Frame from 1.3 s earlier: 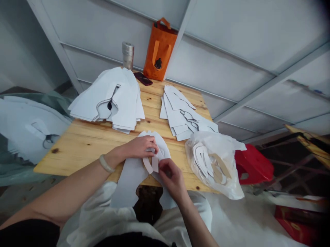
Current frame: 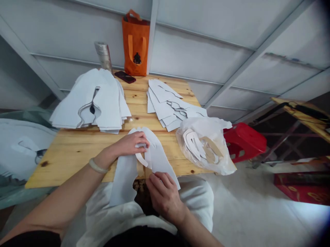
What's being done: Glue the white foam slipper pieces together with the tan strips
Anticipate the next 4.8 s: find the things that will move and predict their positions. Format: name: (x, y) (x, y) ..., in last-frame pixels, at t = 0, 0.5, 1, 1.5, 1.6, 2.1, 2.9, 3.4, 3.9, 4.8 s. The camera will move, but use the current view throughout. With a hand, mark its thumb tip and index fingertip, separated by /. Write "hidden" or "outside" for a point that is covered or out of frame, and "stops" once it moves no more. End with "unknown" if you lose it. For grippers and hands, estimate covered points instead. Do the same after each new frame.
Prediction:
white foam slipper piece: (129, 163) (129, 163) (130, 165) (130, 164) (129, 164) (127, 166) (127, 167) (128, 169) (127, 168) (141, 147)
tan backing paper strip: hidden hidden (141, 171) (139, 167) (139, 166) (141, 165) (145, 170) (144, 174) (148, 198) hidden
left hand: (146, 149)/(148, 148) (147, 150)/(148, 148) (148, 156)/(149, 161) (147, 157)/(148, 160) (147, 157)/(148, 160) (143, 156)/(147, 159) (140, 157)/(144, 161) (148, 163)/(148, 164) (148, 165)/(148, 163) (132, 156)/(134, 155)
right hand: (152, 186)/(143, 182) (151, 186)/(147, 188) (151, 187)/(146, 188) (155, 171)/(148, 174) (155, 169)/(148, 172) (152, 161)/(154, 167) (154, 169)/(153, 174) (154, 178)/(147, 181) (153, 196)/(144, 194) (142, 175)/(136, 169)

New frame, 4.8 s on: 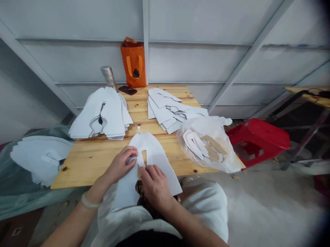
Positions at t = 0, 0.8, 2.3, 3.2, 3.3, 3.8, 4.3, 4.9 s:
tan backing paper strip: hidden hidden (142, 176) (147, 191) (151, 194) hidden hidden (154, 215)
left hand: (135, 158)/(136, 158) (134, 159)/(138, 156) (134, 161)/(141, 160) (138, 167)/(142, 167) (138, 167)/(142, 167) (138, 167)/(143, 168) (138, 167)/(143, 169) (134, 171)/(144, 168)
right hand: (145, 175)/(138, 169) (147, 165)/(142, 168) (146, 183)/(139, 182) (154, 183)/(157, 194) (153, 184)/(161, 196) (148, 194)/(154, 202) (142, 207)/(152, 208) (158, 223)/(164, 218)

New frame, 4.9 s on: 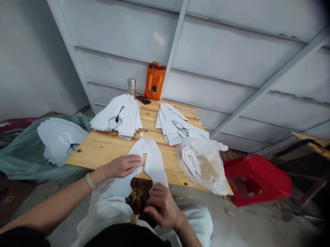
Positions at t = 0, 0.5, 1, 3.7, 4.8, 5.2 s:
white foam slipper piece: (144, 155) (146, 155) (145, 159) (121, 109) stops
white U-shaped adhesive strip: (145, 150) (146, 151) (145, 153) (123, 102) stops
white foam slipper piece: hidden hidden hidden (177, 116) (146, 158) (153, 163)
left hand: (134, 167)/(143, 167) (135, 169)/(142, 165) (146, 165)/(150, 155) (142, 113)/(147, 107) (111, 186)/(120, 176) (127, 192)/(139, 187)
right hand: (145, 210)/(150, 212) (151, 208)/(156, 211) (147, 218)/(154, 219) (160, 195)/(159, 193) (169, 172)/(167, 157) (171, 174)/(171, 168)

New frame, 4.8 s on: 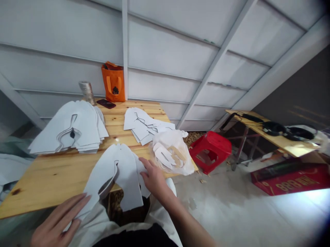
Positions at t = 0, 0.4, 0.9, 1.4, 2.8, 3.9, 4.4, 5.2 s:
white foam slipper piece: (118, 169) (127, 171) (124, 170) (132, 163) (124, 172) (127, 173) (122, 170) (122, 170)
white U-shaped adhesive strip: hidden hidden hidden hidden hidden (170, 146) (154, 154) (135, 180)
left hand: (79, 217)/(87, 202) (101, 215)/(114, 203) (110, 171)/(114, 167) (117, 176)/(119, 163) (110, 164)/(112, 159) (124, 165)/(127, 161) (143, 163)/(143, 158) (133, 182)/(136, 178)
right hand: (144, 174)/(140, 160) (147, 175)/(145, 169) (141, 173)/(137, 162) (149, 156)/(144, 151) (151, 168)/(147, 166) (170, 148)/(168, 149) (150, 165)/(149, 163) (136, 182)/(132, 187)

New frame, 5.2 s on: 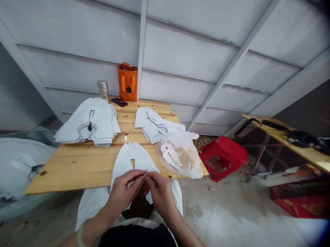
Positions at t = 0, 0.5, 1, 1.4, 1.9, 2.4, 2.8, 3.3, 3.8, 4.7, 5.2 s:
white U-shaped adhesive strip: (145, 174) (144, 177) (146, 178) (145, 183) (142, 187) (140, 186) (141, 182) (140, 181) (140, 183) (135, 180) (143, 179)
left hand: (143, 176)/(146, 172) (141, 179)/(146, 176) (141, 183)/(147, 179) (142, 184)/(144, 183) (140, 183)/(141, 185) (140, 183)/(139, 184) (139, 182)/(136, 186) (140, 183)/(139, 185) (142, 188)/(138, 187) (128, 178)/(125, 178) (132, 189)/(127, 176)
right hand: (146, 177)/(141, 180) (144, 175)/(142, 182) (145, 179)/(146, 188) (146, 184)/(145, 193) (144, 187)/(144, 196) (143, 191)/(143, 198) (145, 182)/(145, 184) (144, 187)/(142, 194) (143, 188)/(141, 196) (147, 191)/(156, 174) (145, 183)/(148, 184)

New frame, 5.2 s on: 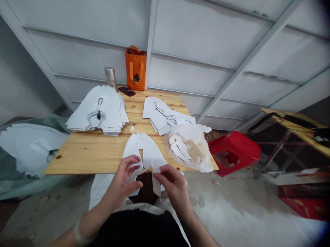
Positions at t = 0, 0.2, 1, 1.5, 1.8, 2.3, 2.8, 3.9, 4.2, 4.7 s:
white U-shaped adhesive strip: (153, 170) (149, 168) (147, 165) (144, 159) (142, 151) (141, 146) (141, 145) (142, 146) stops
left hand: (142, 179)/(136, 166) (144, 171)/(139, 161) (145, 173)/(141, 162) (140, 168)/(134, 160) (138, 159)/(137, 154) (137, 152)/(139, 148) (136, 152)/(139, 149) (137, 149)/(143, 148) (141, 149)/(146, 152) (140, 150)/(146, 153)
right hand: (155, 174)/(157, 175) (152, 175)/(156, 174) (150, 174)/(154, 171) (149, 169)/(151, 170) (150, 159)/(152, 154) (148, 151)/(145, 150) (148, 153)/(144, 151) (147, 153)/(144, 151) (147, 153)/(143, 151) (153, 159)/(149, 159)

